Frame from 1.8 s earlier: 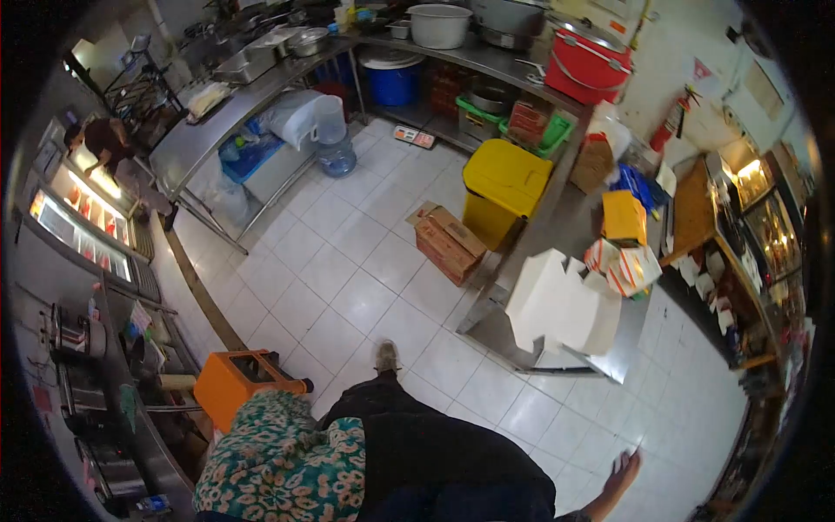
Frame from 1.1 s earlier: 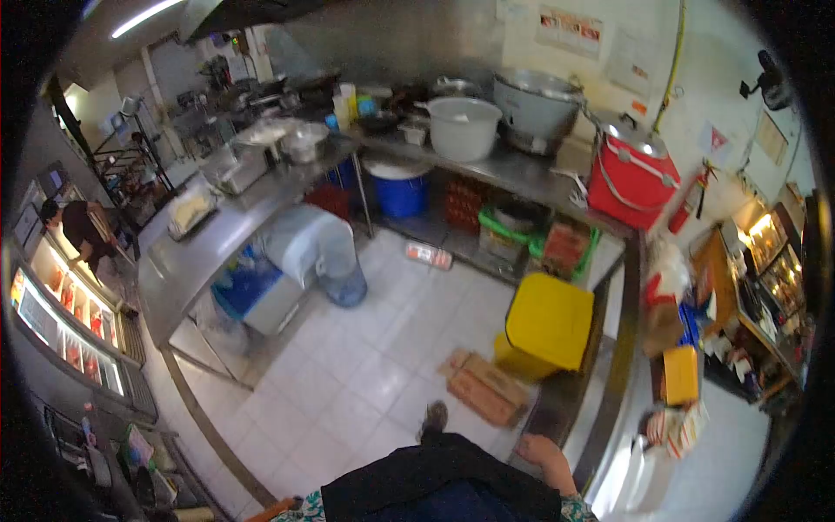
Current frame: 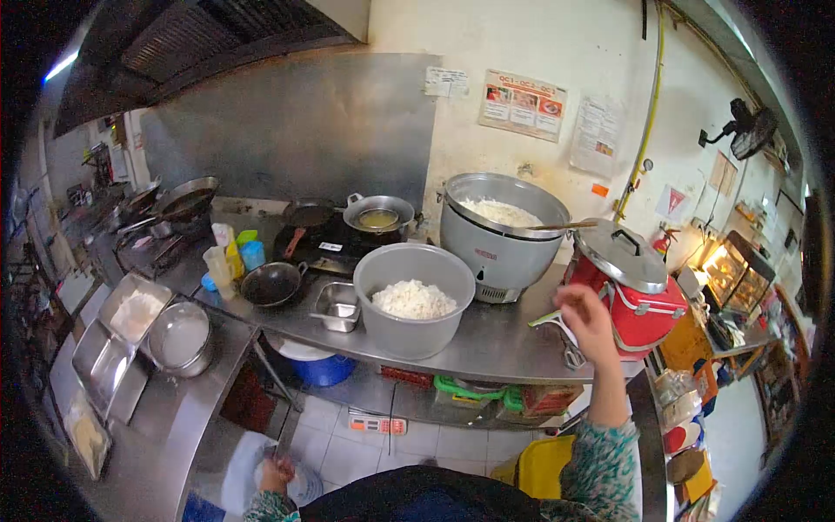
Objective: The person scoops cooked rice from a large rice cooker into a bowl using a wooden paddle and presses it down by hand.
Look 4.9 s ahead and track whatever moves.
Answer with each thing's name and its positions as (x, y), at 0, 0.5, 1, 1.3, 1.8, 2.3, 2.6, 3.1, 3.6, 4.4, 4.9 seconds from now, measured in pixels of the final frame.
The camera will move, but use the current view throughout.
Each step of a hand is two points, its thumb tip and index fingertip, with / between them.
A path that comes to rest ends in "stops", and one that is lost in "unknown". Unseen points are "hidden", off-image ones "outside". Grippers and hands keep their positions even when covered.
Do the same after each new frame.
wooden rice paddle: (555, 227) (522, 227) (546, 186) (532, 174) (528, 180) (524, 196) (549, 172) (537, 191) (516, 214) (550, 214) (525, 225)
left hand: (266, 448)/(274, 446) (364, 272)/(347, 262) (373, 281)/(357, 270) (371, 280)/(356, 272) (369, 281)/(356, 271) (372, 278)/(358, 268) (370, 281)/(356, 269) (369, 283)/(355, 271) (367, 284)/(352, 274) stops
right hand: (561, 312)/(559, 295) (527, 225)/(523, 215) (532, 186)/(532, 186) (519, 183)/(521, 181) (511, 191)/(518, 185) (507, 206)/(515, 196) (524, 183)/(536, 177) (516, 200)/(529, 194) (499, 219)/(511, 213) (530, 219)/(545, 214) (502, 225)/(516, 223)

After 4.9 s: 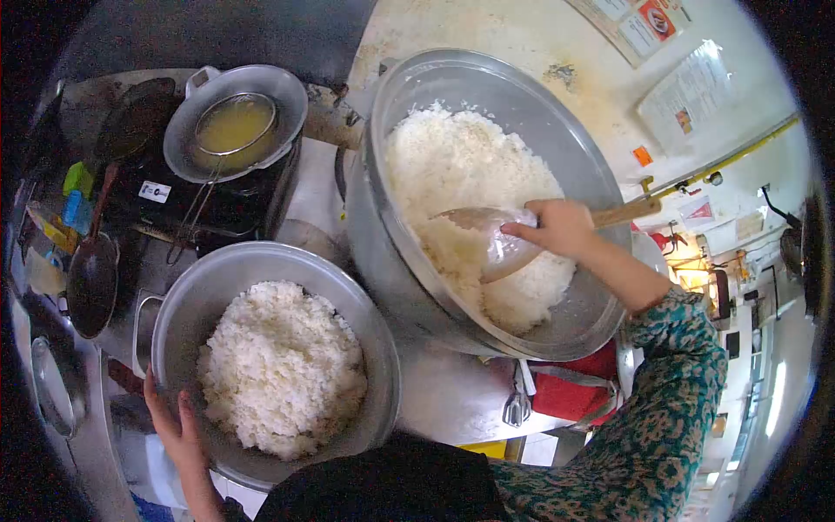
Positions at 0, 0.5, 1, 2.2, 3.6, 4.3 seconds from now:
wooden rice paddle: (548, 227) (573, 233) (575, 262) (590, 273) (716, 337) (676, 437)
gray metal bowl of rice: (275, 365) (272, 367) (274, 366) (265, 396) (271, 394) (275, 368)
right hand: (506, 232)/(535, 227) (520, 243)/(548, 232) (538, 264)/(562, 257) (602, 258)/(606, 263) unknown

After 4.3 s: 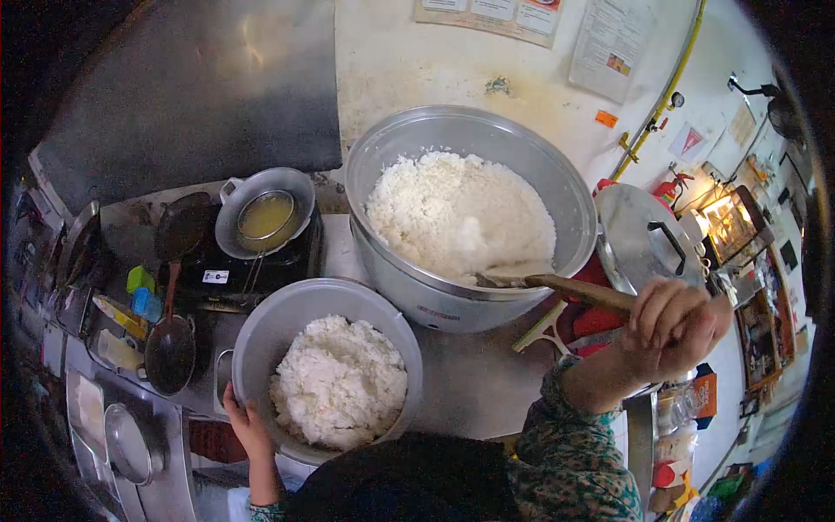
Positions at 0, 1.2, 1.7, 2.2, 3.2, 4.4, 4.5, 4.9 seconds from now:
wooden rice paddle: (574, 288) (594, 258) (570, 267) (553, 275) (529, 197) (536, 112) (566, 135) (579, 195)
right hand: (704, 312)/(682, 325) (704, 206)/(690, 229) (697, 298)/(687, 299) (670, 333)/(656, 330) (624, 104)/(619, 123) outside outside (575, 53)/(591, 76)

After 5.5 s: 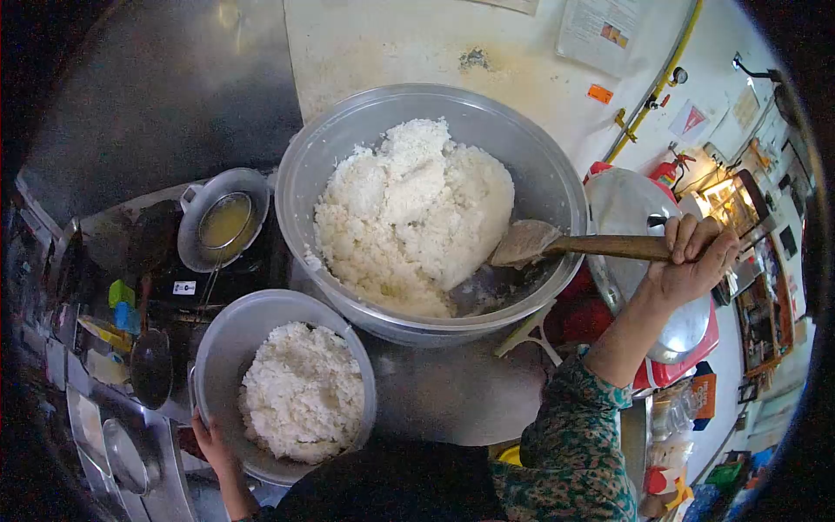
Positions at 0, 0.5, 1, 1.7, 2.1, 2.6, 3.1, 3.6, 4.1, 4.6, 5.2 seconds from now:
wooden rice paddle: (594, 245) (601, 250) (622, 281) (529, 157) (617, 31) (417, 135) (505, 73) (503, 101) (497, 103) (483, 113) (494, 105)
right hand: (729, 235)/(715, 237) (679, 225)/(653, 237) (736, 292)/(701, 290) (614, 64)/(590, 93) unknown

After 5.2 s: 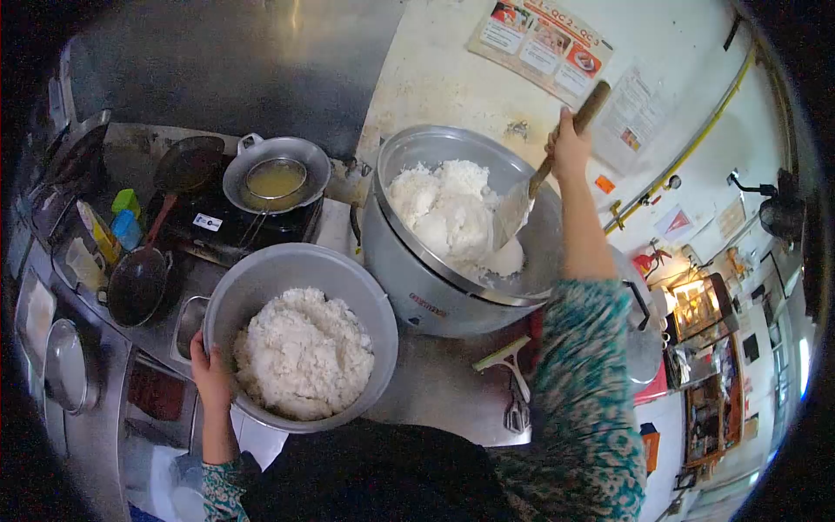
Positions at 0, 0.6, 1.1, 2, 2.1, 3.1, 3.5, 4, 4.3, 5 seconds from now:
wooden rice paddle: (547, 167) (559, 164) (561, 171) (536, 192) (553, 180) (611, 152) (615, 136) (609, 140) (555, 188) (525, 139)
right hand: (569, 105)/(564, 118) (580, 97)/(580, 118) (589, 113)/(586, 133) (541, 136)/(542, 147) (556, 119)/(555, 135) (668, 102)/(663, 106) (654, 84)/(652, 99) (634, 95)/(633, 103) (573, 148)/(581, 142) (547, 74)/(557, 74)

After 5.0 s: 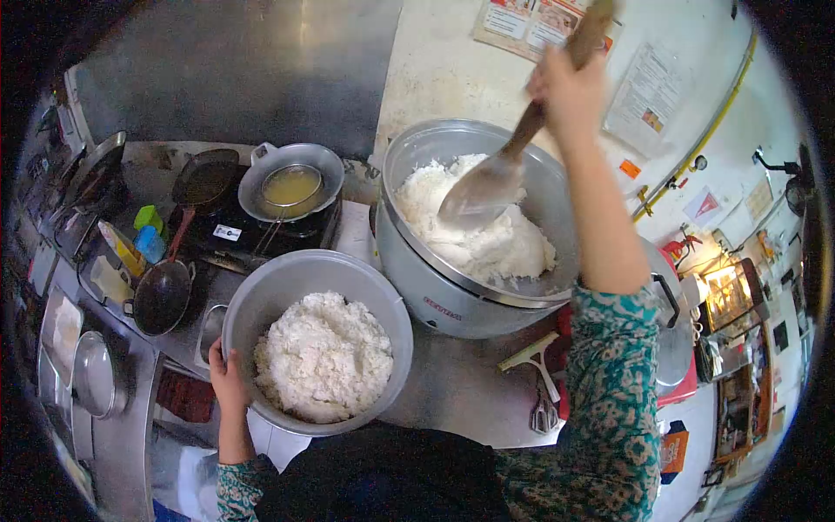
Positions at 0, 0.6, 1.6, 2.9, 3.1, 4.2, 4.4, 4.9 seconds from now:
wooden rice paddle: (528, 125) (549, 115) (556, 158) (582, 199) (589, 213) (570, 263) (573, 262) (565, 253)
gray metal bowl of rice: (317, 342) (317, 342) (318, 342) (317, 345) (318, 344) (297, 349) (295, 348) (309, 343)
left hand: (230, 350)/(225, 339) (232, 350)/(226, 339) (231, 352)/(223, 340) (229, 353)/(223, 343) (230, 353)/(225, 343) (219, 353)/(207, 341) (218, 353)/(209, 341) (227, 352)/(221, 344)
right hand: (542, 50)/(555, 49) (572, 42)/(586, 57) (570, 91)/(581, 99) (646, 155)/(666, 136) (656, 203)/(662, 178) (626, 249)/(635, 249) (627, 250)/(636, 251) (617, 243)/(615, 238)

